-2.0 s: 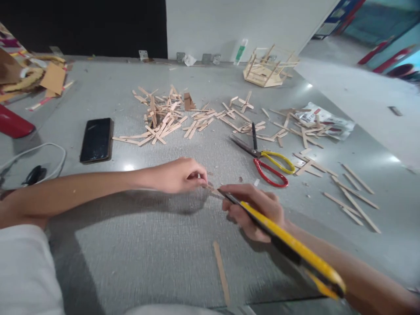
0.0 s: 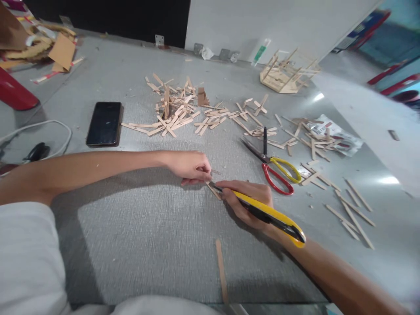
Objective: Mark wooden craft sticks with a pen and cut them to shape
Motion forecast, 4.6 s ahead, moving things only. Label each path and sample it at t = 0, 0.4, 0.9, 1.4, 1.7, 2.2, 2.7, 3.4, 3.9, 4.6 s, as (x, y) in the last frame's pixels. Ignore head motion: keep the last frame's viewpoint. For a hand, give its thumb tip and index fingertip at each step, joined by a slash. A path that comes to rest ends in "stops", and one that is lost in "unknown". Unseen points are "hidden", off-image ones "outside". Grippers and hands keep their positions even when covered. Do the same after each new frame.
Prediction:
yellow utility knife: (260, 211) (259, 214) (260, 218) (256, 223) (246, 231) (238, 202) (254, 198) (239, 188) (251, 196) (263, 209)
marked wooden craft stick: (214, 191) (214, 191) (214, 192) (213, 191) (212, 185) (233, 162) (254, 178) (221, 175) stops
left hand: (213, 182)/(198, 184) (212, 183)/(198, 184) (215, 184)/(197, 184) (212, 183)/(196, 184) (212, 181)/(198, 183) (219, 166)/(215, 170) (225, 191)/(233, 188) (206, 169)/(199, 176) (210, 172)/(199, 178) (211, 173)/(198, 178)
right hand: (223, 189)/(214, 190) (221, 191)/(213, 190) (223, 193)/(215, 191) (222, 196)/(214, 201) (219, 201)/(212, 207) (238, 190)/(219, 182) (239, 195)/(250, 189) (236, 182)/(233, 190) (239, 184)/(231, 190) (239, 186)/(227, 191)

